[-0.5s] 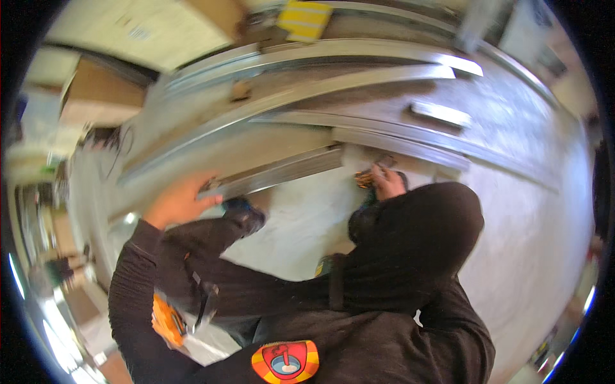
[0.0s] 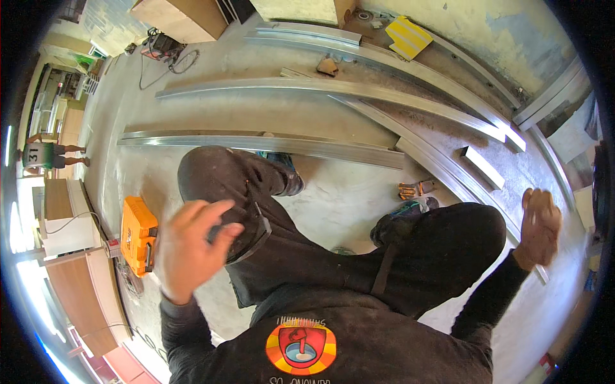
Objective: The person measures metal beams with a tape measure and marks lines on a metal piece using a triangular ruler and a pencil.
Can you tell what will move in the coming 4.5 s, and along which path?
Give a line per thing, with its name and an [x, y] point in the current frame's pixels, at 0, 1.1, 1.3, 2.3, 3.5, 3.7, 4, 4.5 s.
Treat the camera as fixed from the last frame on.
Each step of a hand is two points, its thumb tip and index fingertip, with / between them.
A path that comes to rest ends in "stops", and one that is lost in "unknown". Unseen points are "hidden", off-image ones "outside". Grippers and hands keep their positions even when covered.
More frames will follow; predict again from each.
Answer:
clear safety glasses with black and orange arms: hidden [139, 237] [124, 232] [184, 255] outside hidden hidden hidden
left hand: [238, 225]/[227, 201] [130, 252]/[106, 217] [121, 255]/[92, 224] [127, 266]/[119, 243] unknown

